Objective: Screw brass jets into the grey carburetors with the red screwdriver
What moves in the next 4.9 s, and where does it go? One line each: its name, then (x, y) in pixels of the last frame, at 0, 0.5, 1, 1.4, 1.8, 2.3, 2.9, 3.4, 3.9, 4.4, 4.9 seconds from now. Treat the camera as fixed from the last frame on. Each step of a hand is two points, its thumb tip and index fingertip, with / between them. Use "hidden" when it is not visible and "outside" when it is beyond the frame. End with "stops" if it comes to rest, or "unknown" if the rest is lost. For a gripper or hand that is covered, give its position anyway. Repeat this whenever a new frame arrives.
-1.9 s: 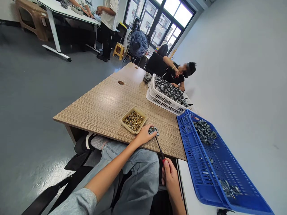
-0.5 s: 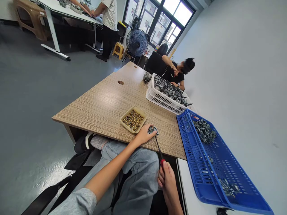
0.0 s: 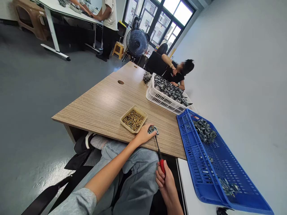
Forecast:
red-handled screwdriver: (160, 157) (160, 157) (161, 156) (167, 156) (167, 155) (167, 154) (167, 154) (167, 154) (167, 154) (167, 154) (163, 155)
right hand: (164, 160)/(159, 167) (164, 160)/(158, 166) (166, 159)/(158, 165) (168, 163)/(171, 163) (169, 163)/(172, 160) (168, 161)/(171, 158) (168, 160)/(171, 158) (168, 160)/(171, 158) (168, 160)/(171, 158) (168, 160)/(171, 157) (163, 161)/(164, 162)

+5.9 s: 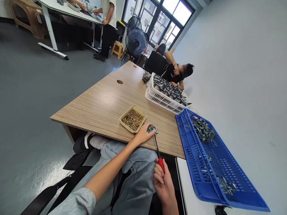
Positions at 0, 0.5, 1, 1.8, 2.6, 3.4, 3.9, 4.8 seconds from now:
red-handled screwdriver: (159, 155) (160, 155) (164, 154) (164, 153) (165, 152) (161, 154) (158, 155) (161, 156)
right hand: (163, 160)/(159, 162) (164, 160)/(160, 162) (165, 162)/(166, 156) (165, 160)/(166, 154) (166, 160)/(168, 152) (162, 159)/(157, 158) (162, 159)/(155, 159) (165, 160)/(160, 160)

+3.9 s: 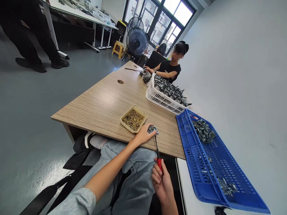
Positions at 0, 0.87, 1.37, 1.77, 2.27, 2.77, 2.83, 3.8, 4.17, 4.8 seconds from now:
red-handled screwdriver: (158, 155) (161, 156) (166, 155) (164, 154) (163, 154) (161, 154) (161, 154) (159, 154) (159, 154) (165, 155)
right hand: (162, 160)/(156, 159) (165, 161)/(161, 161) (167, 163)/(168, 158) (165, 162)/(166, 156) (164, 160)/(164, 156) unknown

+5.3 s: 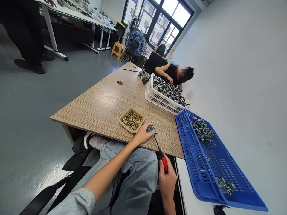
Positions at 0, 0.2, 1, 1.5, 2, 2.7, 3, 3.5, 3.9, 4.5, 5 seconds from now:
right hand: (161, 162)/(163, 154) (161, 161)/(162, 154) (162, 158)/(155, 159) (162, 159)/(156, 161) (161, 159)/(158, 160) (163, 161)/(164, 157) (164, 160)/(164, 156) (163, 160)/(163, 155) (162, 161)/(163, 154) (161, 161)/(161, 155) (161, 158)/(155, 159)

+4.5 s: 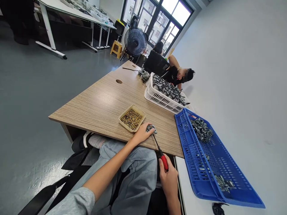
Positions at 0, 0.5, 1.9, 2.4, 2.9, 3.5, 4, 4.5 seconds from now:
right hand: (160, 160)/(161, 154) (160, 157)/(155, 158) (163, 160)/(164, 154) (160, 160)/(162, 152) (161, 158)/(158, 155) stops

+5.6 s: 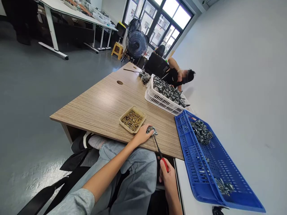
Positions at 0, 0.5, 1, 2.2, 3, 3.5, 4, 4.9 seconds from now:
right hand: (161, 160)/(157, 159) (164, 160)/(156, 160) (163, 159)/(158, 158) (162, 161)/(164, 154) (162, 159)/(159, 156) (165, 158)/(157, 158) (164, 160)/(159, 158) (160, 161)/(161, 155)

